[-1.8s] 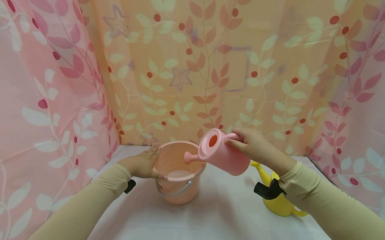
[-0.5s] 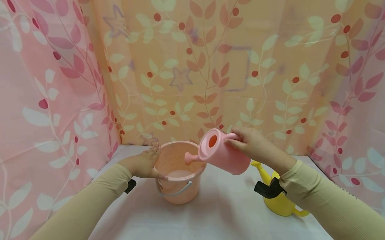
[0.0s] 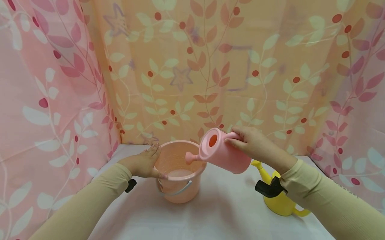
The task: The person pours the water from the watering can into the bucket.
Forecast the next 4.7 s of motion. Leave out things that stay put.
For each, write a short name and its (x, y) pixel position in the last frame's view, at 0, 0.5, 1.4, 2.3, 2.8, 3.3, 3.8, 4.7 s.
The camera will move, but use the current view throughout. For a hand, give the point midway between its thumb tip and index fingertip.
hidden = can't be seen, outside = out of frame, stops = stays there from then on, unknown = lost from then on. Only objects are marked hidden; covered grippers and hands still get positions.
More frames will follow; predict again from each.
right hand: (229, 144) (228, 145) (227, 144) (226, 145) (226, 145) (224, 144) (223, 142) (221, 140)

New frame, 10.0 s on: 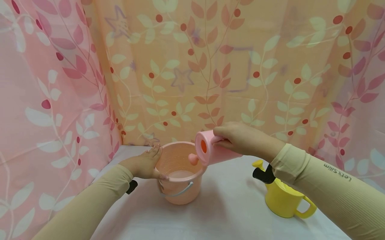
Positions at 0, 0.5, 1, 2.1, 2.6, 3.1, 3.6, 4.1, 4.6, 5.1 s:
pink watering can: (218, 147) (218, 147) (217, 148) (218, 142) (219, 139) (220, 137) (222, 137) (222, 138) (226, 143) (228, 147)
right hand: (220, 144) (219, 146) (218, 146) (221, 142) (222, 140) (225, 137) (226, 137) (227, 138) (232, 139) (235, 142)

